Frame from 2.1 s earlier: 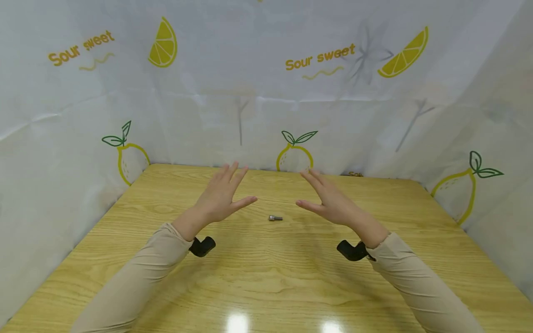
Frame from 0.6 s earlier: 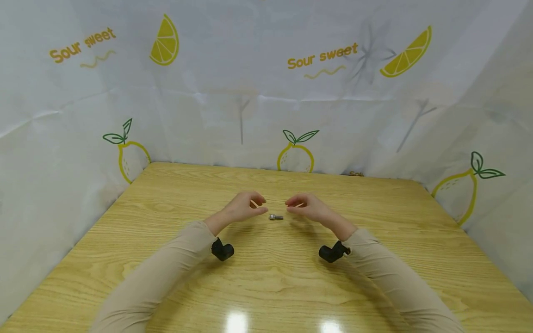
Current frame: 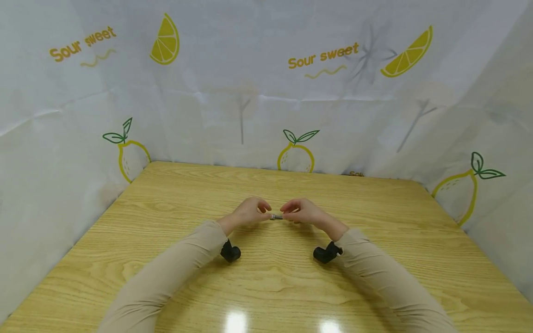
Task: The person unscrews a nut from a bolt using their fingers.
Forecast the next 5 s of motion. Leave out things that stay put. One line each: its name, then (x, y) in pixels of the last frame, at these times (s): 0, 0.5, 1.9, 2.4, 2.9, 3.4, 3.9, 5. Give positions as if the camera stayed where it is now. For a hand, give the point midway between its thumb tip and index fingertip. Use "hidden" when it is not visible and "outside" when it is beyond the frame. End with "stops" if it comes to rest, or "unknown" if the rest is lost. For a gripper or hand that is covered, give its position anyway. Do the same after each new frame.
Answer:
silver metal bolt: (277, 217) (276, 217) (275, 208) (278, 203) stops
small silver nut: (275, 217) (275, 217) (274, 208) (277, 203) stops
left hand: (278, 214) (278, 218) (279, 209) (281, 203) stops
right hand: (288, 215) (286, 218) (288, 211) (290, 205) (290, 201) (289, 199) (285, 200) (284, 202)

